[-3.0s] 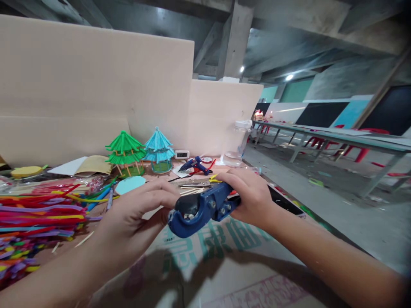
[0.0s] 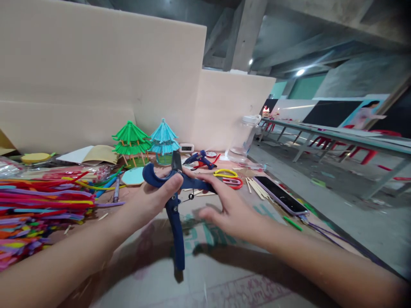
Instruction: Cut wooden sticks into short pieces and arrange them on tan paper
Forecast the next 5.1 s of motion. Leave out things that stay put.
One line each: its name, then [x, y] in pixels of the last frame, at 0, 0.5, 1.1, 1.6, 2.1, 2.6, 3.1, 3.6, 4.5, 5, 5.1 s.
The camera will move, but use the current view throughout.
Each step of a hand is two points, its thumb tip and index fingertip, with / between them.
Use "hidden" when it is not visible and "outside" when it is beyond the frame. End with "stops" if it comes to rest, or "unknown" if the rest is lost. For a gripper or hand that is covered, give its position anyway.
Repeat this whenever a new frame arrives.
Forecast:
blue pipe cutter: [173, 188] [178, 192] [136, 160] [133, 166] [175, 196] [242, 167] hidden hidden hidden [221, 178] [221, 178]
tan sandpaper sheet: [100, 155] [100, 155] [100, 155] [100, 155] [100, 155] [100, 155] [100, 155] [98, 149] [211, 179] [198, 198] [194, 205]
left hand: [188, 175]/[192, 181] [194, 207]/[188, 181] [165, 164]/[164, 161] [170, 169]/[164, 160] [205, 215]/[202, 193] [168, 165]/[164, 172] [113, 144]/[110, 146] [108, 148]/[104, 142] [175, 224]/[176, 213] [110, 165]/[106, 164] [95, 158]/[88, 154]
right hand: [192, 215]/[194, 175] [194, 217]/[192, 172] [213, 184]/[202, 172] [203, 205]/[196, 171] [199, 209]/[191, 184] [242, 177]/[251, 179] unknown

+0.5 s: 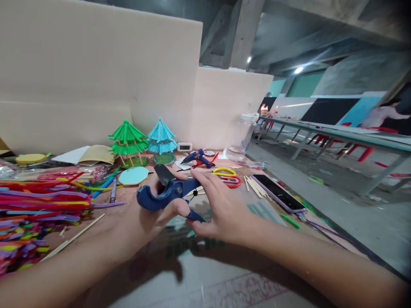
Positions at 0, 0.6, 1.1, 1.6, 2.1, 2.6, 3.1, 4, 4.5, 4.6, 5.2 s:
blue pipe cutter: [175, 192] [131, 160] [128, 166] [172, 195] [240, 165] hidden hidden hidden [219, 176] stops
tan sandpaper sheet: [97, 155] [97, 155] [97, 155] [97, 155] [97, 155] [97, 155] [92, 148] [207, 178] [195, 196] [191, 204] [169, 236]
left hand: [189, 206]/[184, 180] [160, 163]/[159, 160] [164, 168]/[158, 159] [202, 214]/[198, 192] [164, 164]/[161, 171] [108, 143]/[106, 146] [103, 147]/[99, 142] [173, 224]/[173, 212] [106, 164]/[101, 164] [90, 158]/[83, 154] [117, 148]/[115, 143]
right hand: [191, 216]/[188, 171] [209, 182]/[198, 170] [200, 204]/[192, 170] [196, 208]/[187, 183] [240, 175]/[249, 177] unknown

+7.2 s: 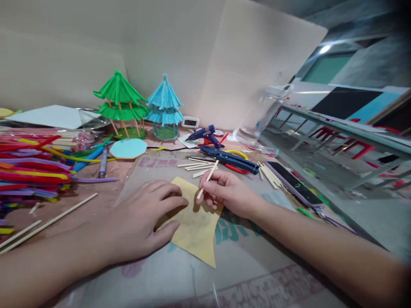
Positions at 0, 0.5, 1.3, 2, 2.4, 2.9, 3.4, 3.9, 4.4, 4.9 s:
short wooden stick: [207, 180] [208, 186] [204, 201] [204, 203] [204, 224] [203, 209] [204, 190] [198, 197] stops
left hand: [176, 221]/[187, 207] [178, 234]/[187, 210] [180, 235]/[192, 213] [179, 236]/[190, 215] [178, 235]/[190, 214] [178, 235]/[190, 215] [180, 225]/[189, 213] [182, 213]/[183, 221] [176, 214]/[182, 226] [176, 213]/[183, 220]
right hand: [201, 181]/[203, 185] [196, 192]/[203, 192] [197, 203]/[202, 211] [196, 211]/[198, 218] [195, 214]/[197, 222] [195, 218]/[196, 229] [191, 193]/[202, 195] [184, 203]/[197, 197] [183, 205]/[196, 199] [182, 206]/[195, 198]

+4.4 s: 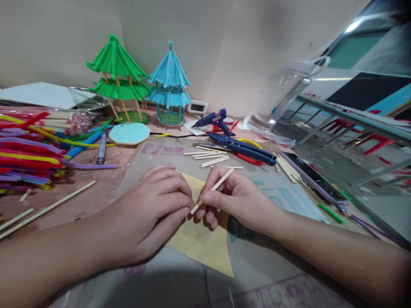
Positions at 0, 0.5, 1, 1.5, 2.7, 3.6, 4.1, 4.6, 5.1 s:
short wooden stick: [212, 191] [211, 192] [211, 193] [218, 180] [215, 198] [209, 191] [208, 193] [214, 192] [216, 199]
left hand: [185, 208]/[192, 222] [185, 207]/[193, 215] [182, 199]/[184, 211] [182, 204]/[192, 194] [185, 216]/[197, 200] [190, 208]/[193, 212] [182, 203]/[186, 213] [170, 179]/[176, 170] [178, 210]/[196, 196]
right hand: [196, 200]/[208, 192] [195, 201]/[208, 191] [199, 195]/[208, 194] [212, 169]/[214, 182] [204, 203]/[208, 214] [201, 189]/[200, 198] [201, 193]/[198, 202] [207, 186]/[204, 200] [203, 203]/[206, 215]

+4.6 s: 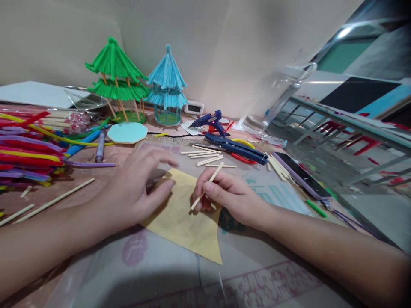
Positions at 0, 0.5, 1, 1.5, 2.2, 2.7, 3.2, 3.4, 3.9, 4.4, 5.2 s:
short wooden stick: [207, 187] [209, 193] [204, 197] [202, 199] [202, 201] [207, 174] [202, 177] [202, 178] [202, 177] [207, 185] [208, 187]
left hand: [167, 176]/[173, 167] [175, 205]/[191, 192] [179, 212]/[190, 195] [178, 211]/[189, 195] [177, 211]/[189, 197] [182, 204]/[189, 195] [185, 196]/[184, 202] [185, 197]/[184, 203] [180, 192]/[182, 205] [183, 199]/[185, 208] [184, 203]/[194, 201]
right hand: [200, 181]/[199, 195] [197, 197]/[200, 209] [196, 200]/[195, 210] [194, 208]/[194, 219] [195, 207]/[193, 215] [203, 171]/[206, 174] [196, 177]/[200, 180] [195, 178]/[200, 181] [193, 180]/[194, 183] [194, 191]/[193, 190] [197, 194]/[196, 199]

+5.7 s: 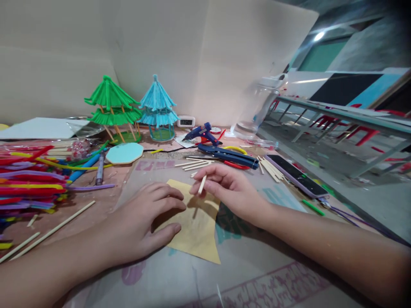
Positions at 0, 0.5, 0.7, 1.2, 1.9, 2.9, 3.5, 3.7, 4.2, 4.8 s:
short wooden stick: [201, 188] [200, 213] [197, 194] [196, 203] [195, 203] [192, 188] stops
left hand: [177, 223]/[186, 210] [179, 225]/[186, 209] [179, 225]/[186, 209] [179, 226]/[185, 210] [178, 224]/[186, 209] [176, 206]/[180, 207] [173, 204]/[178, 207] [172, 204]/[179, 209] [173, 202]/[175, 213] [174, 205]/[175, 208]
right hand: [200, 180]/[195, 181] [188, 218]/[191, 227] [186, 211]/[191, 221] [186, 209]/[189, 218] [188, 208]/[188, 216] [190, 188]/[193, 187] [190, 189]/[193, 187] [189, 192]/[193, 189] [188, 189]/[188, 191] [190, 187]/[188, 190]

